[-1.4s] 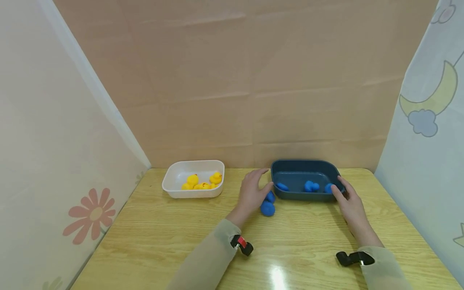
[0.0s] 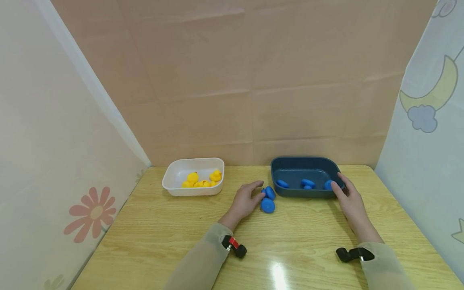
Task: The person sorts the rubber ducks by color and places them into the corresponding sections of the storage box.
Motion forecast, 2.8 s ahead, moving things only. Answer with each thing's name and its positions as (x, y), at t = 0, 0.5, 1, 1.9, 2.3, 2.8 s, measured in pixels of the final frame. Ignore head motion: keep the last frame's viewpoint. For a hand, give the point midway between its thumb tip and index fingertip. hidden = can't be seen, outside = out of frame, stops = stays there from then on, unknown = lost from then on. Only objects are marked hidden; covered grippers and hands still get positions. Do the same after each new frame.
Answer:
blue rubber duck: (268, 193) (268, 193) (268, 192) (265, 190) (269, 183) (283, 180)
left hand: (268, 189) (269, 190) (269, 192) (266, 192) (270, 184) (285, 181)

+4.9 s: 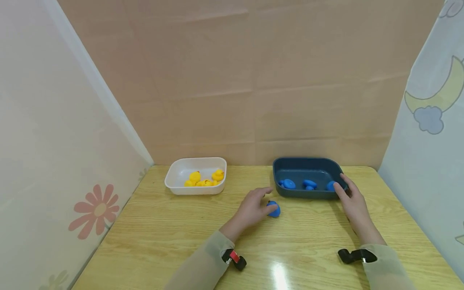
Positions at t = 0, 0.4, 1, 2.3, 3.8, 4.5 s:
blue rubber duck: (273, 209) (273, 209) (273, 210) (269, 201) (285, 174) (282, 171)
left hand: (280, 199) (280, 205) (278, 209) (275, 201) (291, 173) (288, 171)

